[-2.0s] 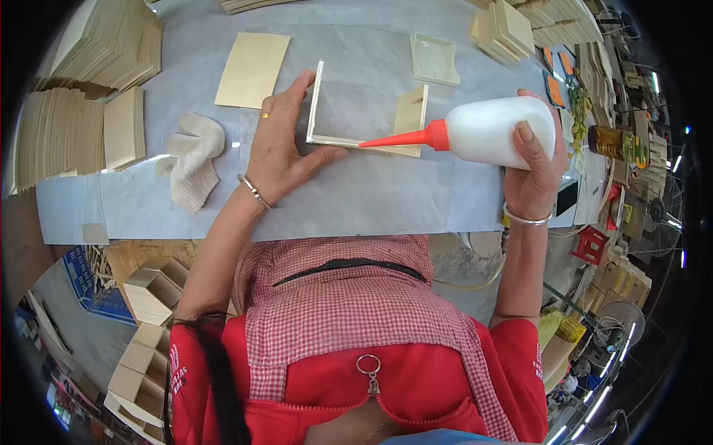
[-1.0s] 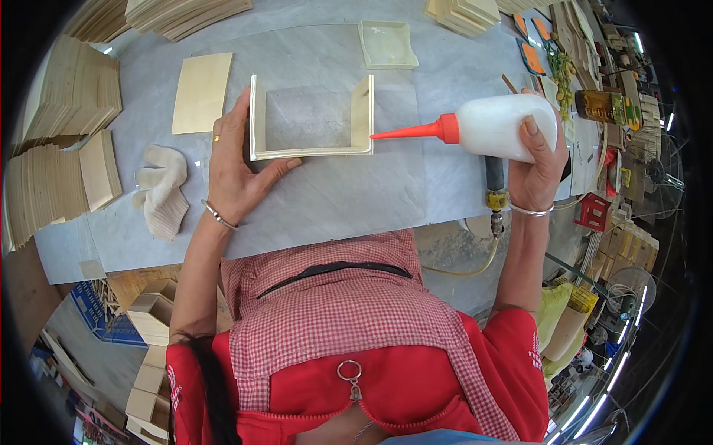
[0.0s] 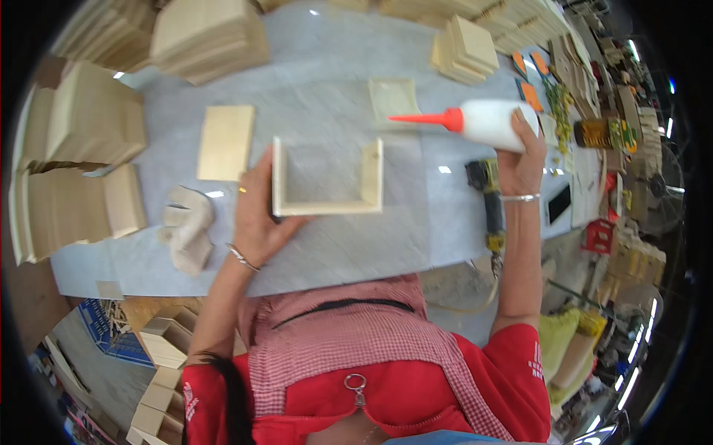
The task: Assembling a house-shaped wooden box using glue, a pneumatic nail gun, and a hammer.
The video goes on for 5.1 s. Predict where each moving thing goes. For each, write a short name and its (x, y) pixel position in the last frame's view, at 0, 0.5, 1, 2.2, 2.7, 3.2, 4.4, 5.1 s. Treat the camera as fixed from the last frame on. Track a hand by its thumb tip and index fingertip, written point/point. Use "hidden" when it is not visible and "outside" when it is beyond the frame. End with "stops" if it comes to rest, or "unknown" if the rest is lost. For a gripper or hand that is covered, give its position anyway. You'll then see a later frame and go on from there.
white glue bottle with red nozzle: (488, 122) (467, 117) (468, 111) stops
U-shaped wooden box frame: (328, 194) (339, 195) (340, 179) stops
left hand: (310, 214)/(273, 150) (323, 213)/(286, 149) (316, 222)/(273, 177) (332, 286)/(332, 254) (390, 310)/(398, 299) (401, 304)/(412, 290) (380, 313)/(396, 301) (378, 305)/(377, 302)
right hand: (516, 114)/(511, 103) (489, 100)/(480, 106) (466, 196)/(462, 198) (335, 295)/(340, 286) (400, 326)/(391, 323) (413, 319)/(406, 315) (389, 327)/(386, 327) (384, 318)/(377, 316)

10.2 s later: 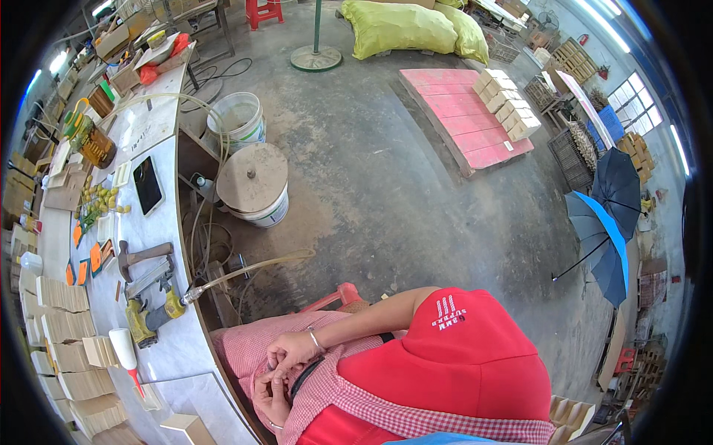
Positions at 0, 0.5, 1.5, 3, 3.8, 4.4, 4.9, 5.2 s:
small thin wooden piece: hidden hidden hidden (414, 56) (456, 2) outside outside (441, 7)
left hand: (277, 376)/(278, 375) (294, 369)/(292, 364) outside (279, 292)/(278, 282) (255, 292)/(252, 285) (253, 294)/(247, 286) stops
right hand: (277, 377)/(278, 369) (293, 373)/(288, 369) (263, 350)/(277, 350) (422, 58)/(414, 65) (479, 4)/(475, 7) outside outside (470, 10)/(466, 13)

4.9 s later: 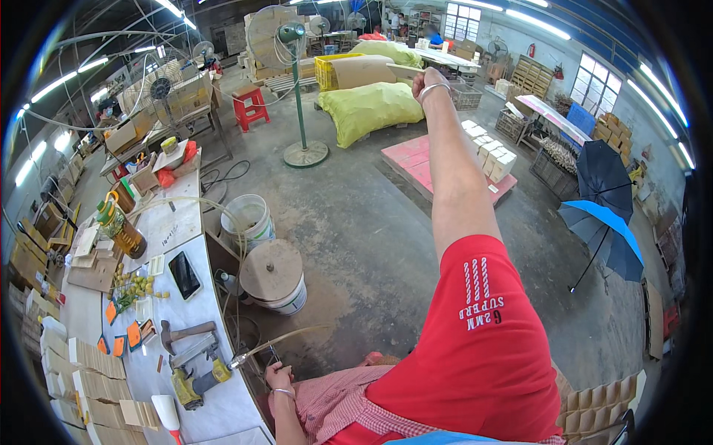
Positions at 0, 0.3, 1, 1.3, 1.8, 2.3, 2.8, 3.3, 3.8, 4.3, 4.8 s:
small thin wooden piece: (404, 70) (396, 90) (358, 298) (343, 314) (316, 338) (313, 356) (305, 369) (290, 367) (304, 362) (317, 369) (314, 367)
left hand: (289, 369)/(280, 363) (290, 369)/(281, 364) (294, 369)/(283, 362) (293, 364)/(288, 362) (291, 358)/(302, 361) (295, 361)/(302, 361) (300, 363)/(299, 361) (299, 363)/(297, 362) (297, 363)/(296, 363) (298, 364)/(298, 361) (303, 366)/(304, 363)
right hand: (424, 71)/(420, 71) (415, 90)/(412, 95) (364, 284)/(365, 292) (346, 308)/(351, 317) (325, 337)/(337, 345) (324, 354)/(336, 359) (297, 335)/(299, 335) (560, 387)/(507, 443) (560, 391)/outside (279, 348)/(268, 334) (310, 359)/(305, 353)

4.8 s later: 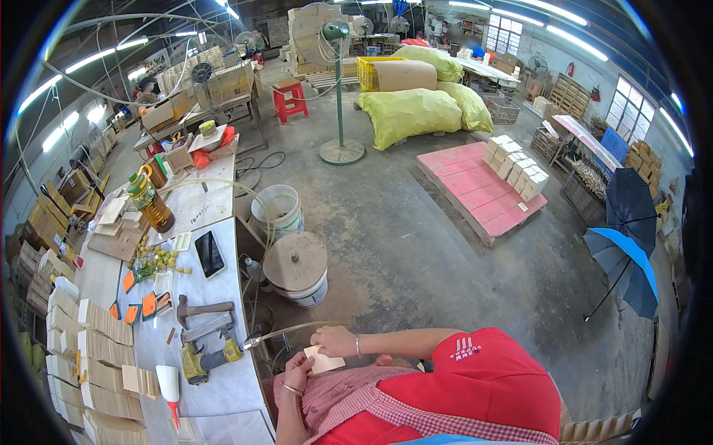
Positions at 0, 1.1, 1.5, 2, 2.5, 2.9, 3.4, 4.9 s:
small thin wooden piece: (324, 359) (327, 363) (326, 362) (309, 370) outside hidden hidden hidden
left hand: (312, 357)/(314, 355) (314, 362)/(316, 358) (314, 360)/(317, 357) (302, 378)/(302, 375) outside unknown
right hand: (321, 352)/(317, 345) (321, 352)/(321, 350) (321, 351)/(321, 349) (308, 340)/(306, 340) (266, 365)/(252, 361) (275, 378)/(262, 375) (240, 414)/(236, 411) (171, 443)/(171, 443)

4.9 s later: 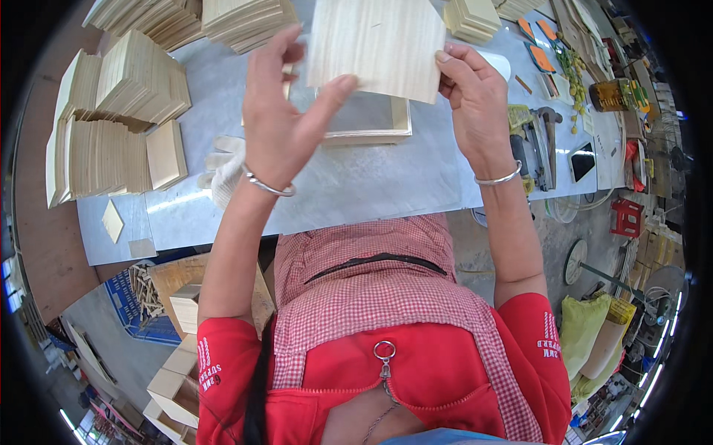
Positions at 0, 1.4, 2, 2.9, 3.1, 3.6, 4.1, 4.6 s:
house-shaped wooden panel: (375, 42) (359, 94) stops
left hand: (353, 90)/(309, 34) (325, 138)/(312, 120) (323, 136)/(311, 123) (314, 137)/(311, 124) stops
right hand: (441, 53)/(431, 48) (406, 97)/(410, 95) (414, 102)/(411, 103) (414, 141)/(419, 136) (414, 139)/(418, 132) (416, 139)/(420, 136) stops

